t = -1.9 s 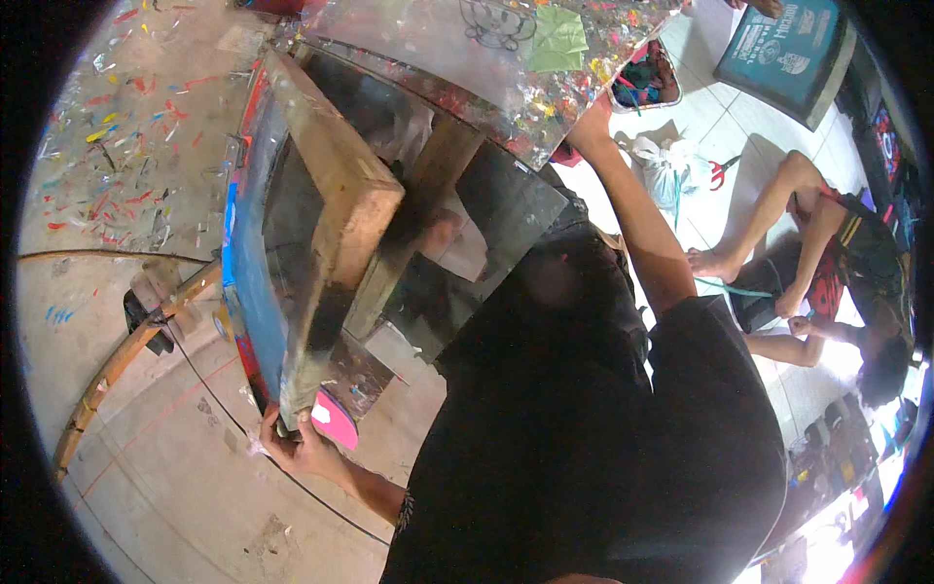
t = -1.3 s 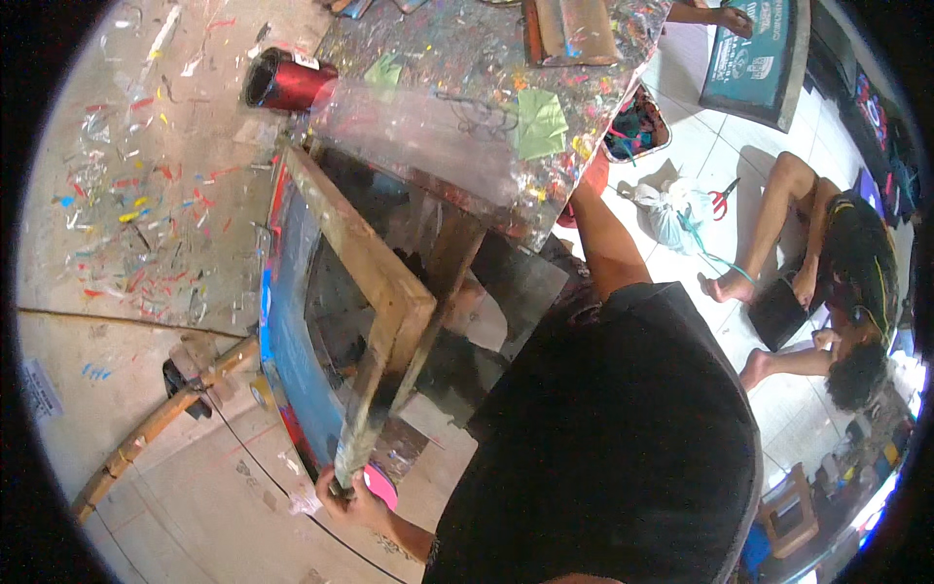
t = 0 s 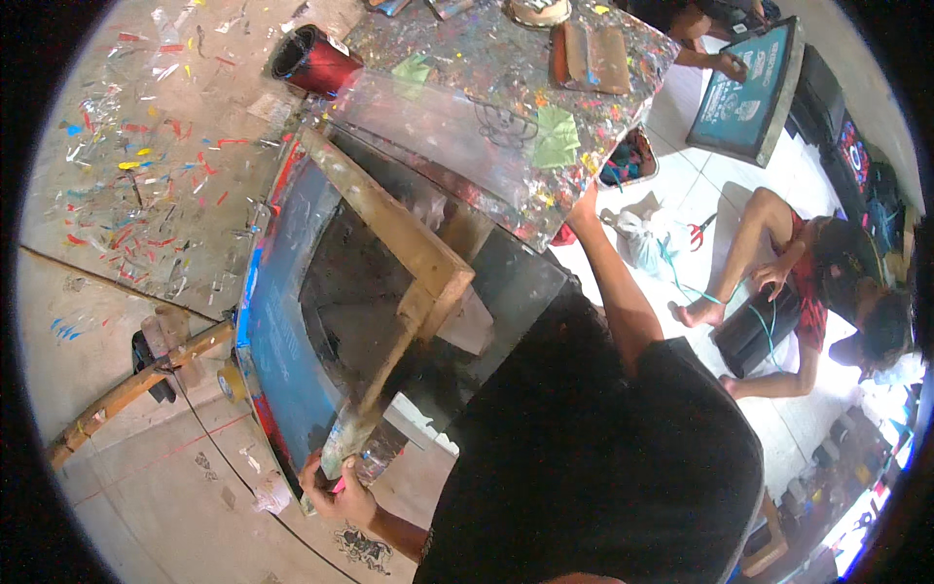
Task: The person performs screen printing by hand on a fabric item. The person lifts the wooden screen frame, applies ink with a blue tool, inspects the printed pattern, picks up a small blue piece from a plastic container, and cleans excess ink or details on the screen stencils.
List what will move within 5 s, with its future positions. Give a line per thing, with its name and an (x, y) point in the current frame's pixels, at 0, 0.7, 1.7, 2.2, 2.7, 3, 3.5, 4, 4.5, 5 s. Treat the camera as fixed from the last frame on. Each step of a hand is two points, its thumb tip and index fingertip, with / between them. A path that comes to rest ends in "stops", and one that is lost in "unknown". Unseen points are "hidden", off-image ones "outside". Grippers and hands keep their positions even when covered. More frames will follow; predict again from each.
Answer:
wooden screen printing frame with blue mesh: (343, 292) (336, 294) (301, 360) (287, 391) (300, 388) (304, 393) (311, 386) (305, 385) (300, 384) (340, 338)
bunch of blue and red cloth rags: hidden (604, 202) (500, 224) (501, 258) hidden hidden hidden hidden hidden (452, 314)
left hand: (345, 459)/(317, 465) (330, 460)/(303, 463) (305, 453)/(267, 459) (314, 452)/(272, 460) (318, 453)/(276, 460) (321, 455)/(279, 461) (330, 455)/(286, 458) (335, 448)/(290, 456) (347, 451)/(297, 461) (434, 422)/(401, 429)
right hand: (546, 189)/(560, 166) (633, 186)/(622, 185) (544, 140)/(525, 133) (482, 228)/(480, 197) (448, 208)/(436, 197) (423, 284)/(411, 269) (474, 297)/(480, 283) (433, 264)/(416, 245) (489, 298)/(478, 287) (465, 311)/(442, 295)

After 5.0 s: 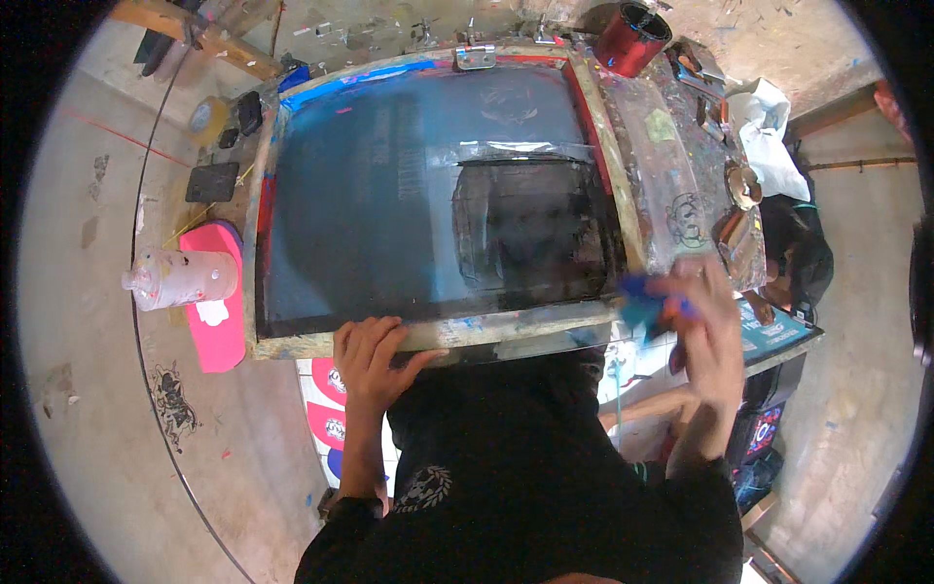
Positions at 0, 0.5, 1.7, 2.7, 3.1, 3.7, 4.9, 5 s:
bunch of blue and red cloth rags: (649, 304) (554, 162) (549, 169) (561, 189) (556, 179) (546, 193) (535, 219) (519, 192)
left hand: (432, 349)/(403, 331) (444, 349)/(415, 335) (449, 346)/(423, 331) (446, 349)/(419, 334) stops
right hand: (670, 313)/(657, 288) (548, 186)/(555, 162) (564, 202)/(553, 174) (579, 201)/(581, 192) (563, 206)/(566, 176) (565, 210)/(557, 166) (551, 230)/(521, 216) (533, 197)/(504, 175)

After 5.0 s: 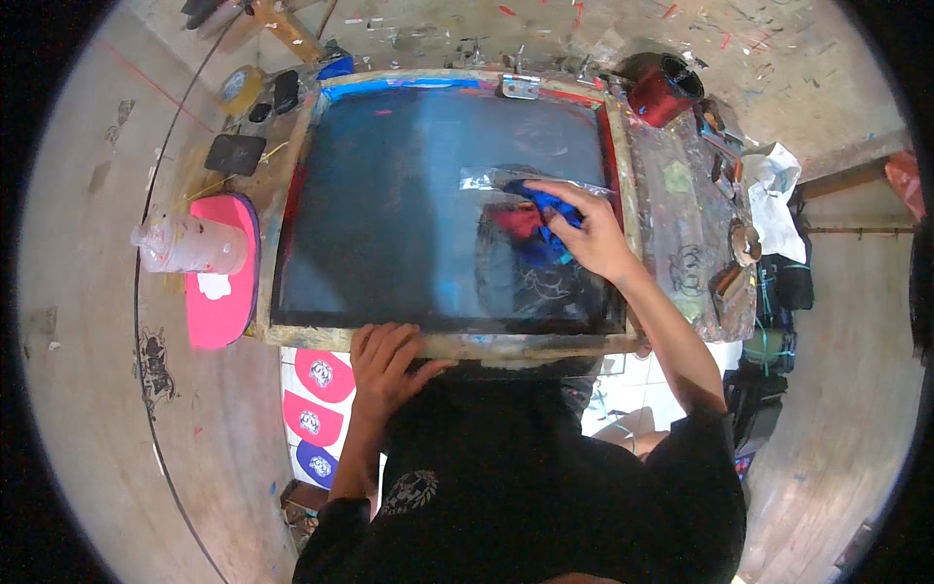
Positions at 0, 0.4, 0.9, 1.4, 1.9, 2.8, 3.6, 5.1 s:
bunch of blue and red cloth rags: (540, 222) (504, 228) (490, 323) (498, 244) (481, 279) (515, 312) (584, 312) (534, 302)
right hand: (552, 229)/(528, 204) (546, 252)/(509, 219) (523, 311)/(499, 311) (515, 268)/(511, 236) (512, 297)/(493, 291) (542, 314)/(515, 301) (597, 322)/(562, 314) (569, 302)/(550, 279)

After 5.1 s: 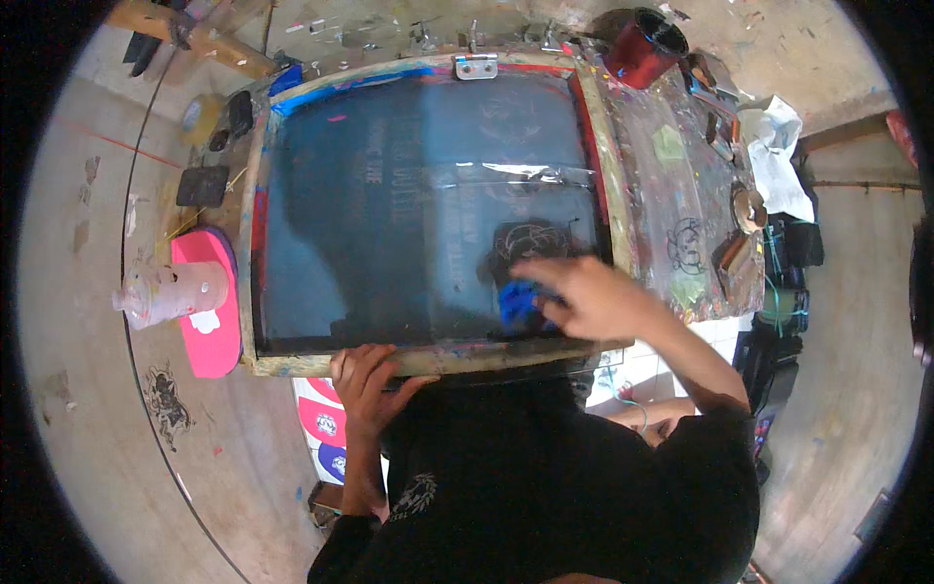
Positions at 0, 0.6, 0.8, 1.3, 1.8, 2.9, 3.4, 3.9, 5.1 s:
bunch of blue and red cloth rags: (520, 299) (549, 280) (526, 306) (506, 291) (522, 270) (553, 224) (522, 220) (512, 233) (520, 271)
right hand: (557, 296)/(535, 272) (580, 276)/(542, 247) (575, 310)/(524, 300) (547, 299)/(497, 283) (563, 264)/(511, 242) (573, 258)/(568, 221) (542, 239)/(522, 206) (551, 249)/(515, 214) (567, 286)/(550, 266)

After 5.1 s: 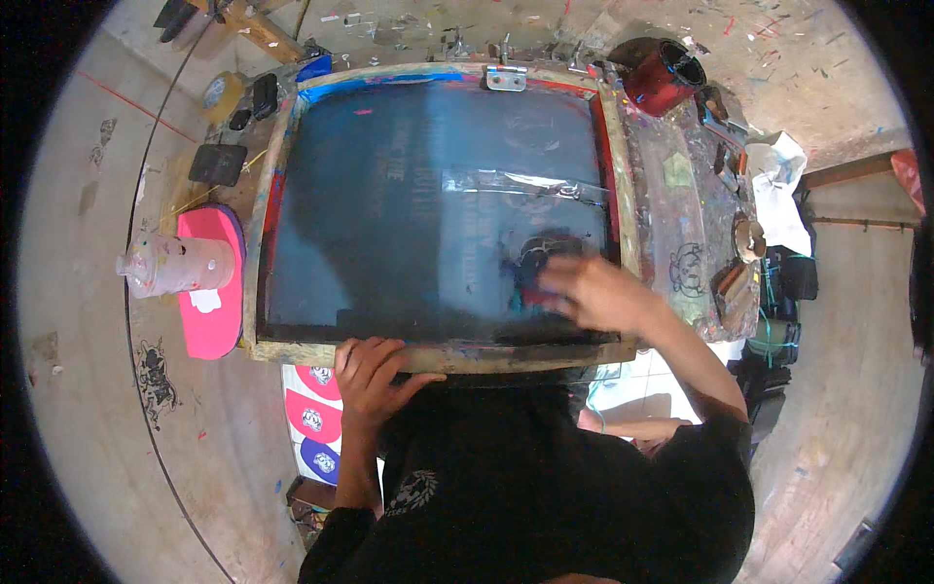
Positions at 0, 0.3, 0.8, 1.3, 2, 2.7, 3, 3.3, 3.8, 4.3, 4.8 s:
bunch of blue and red cloth rags: (527, 280) (519, 270) (564, 241) (504, 277) (572, 238) (517, 245) (520, 240) (539, 234) (554, 287) (562, 257) (626, 268)
right hand: (572, 298)/(556, 278) (567, 300)/(538, 279) (577, 281)/(561, 265) (536, 291)/(501, 271) (579, 290)/(557, 275) (546, 288)/(524, 270) (554, 278)/(526, 256) (558, 275)/(535, 253) (576, 308)/(547, 295) (581, 290)/(567, 265) (649, 283)/(633, 256)

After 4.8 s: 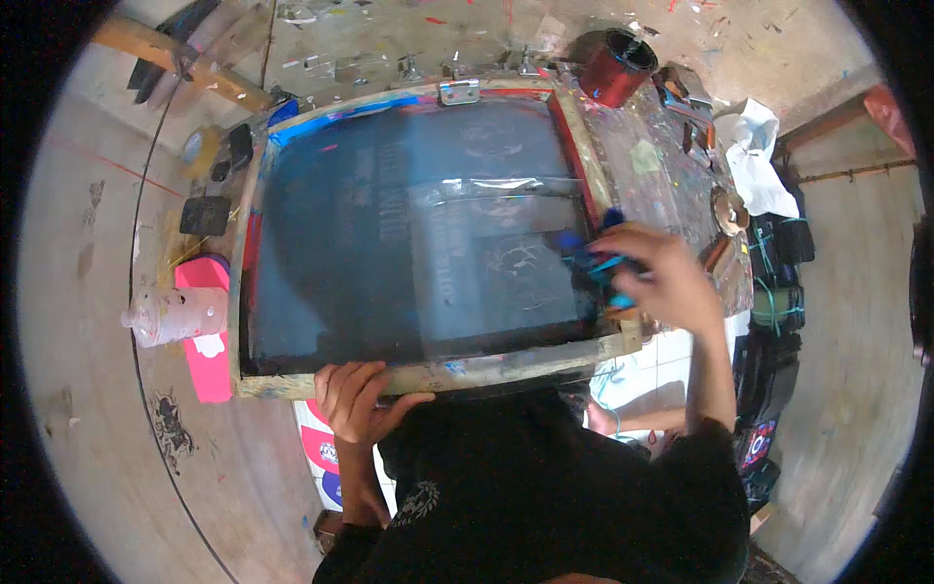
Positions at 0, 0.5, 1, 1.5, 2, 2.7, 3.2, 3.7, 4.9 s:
wooden screen printing frame with blue mesh: (417, 231) (430, 229) (434, 233) (432, 234) (431, 235) (431, 234) (431, 236) (438, 220) outside
bunch of blue and red cloth rags: (598, 263) hidden hidden hidden hidden hidden hidden hidden (511, 272)
left hand: (426, 393)/(384, 377) (406, 425)/(344, 387) (402, 442)/(344, 392) (397, 438)/(343, 393) (386, 443)/(341, 399) (386, 437)/(342, 396) (385, 445)/(343, 397) (388, 418)/(328, 374) unknown
right hand: (624, 274)/(603, 250) (620, 374)/(599, 371) (601, 382)/(583, 381) (596, 385)/(578, 383) (592, 386)/(575, 385) (586, 389)/(569, 388) (583, 389)/(567, 389) (554, 370)/(531, 369) (511, 271)/(516, 259)

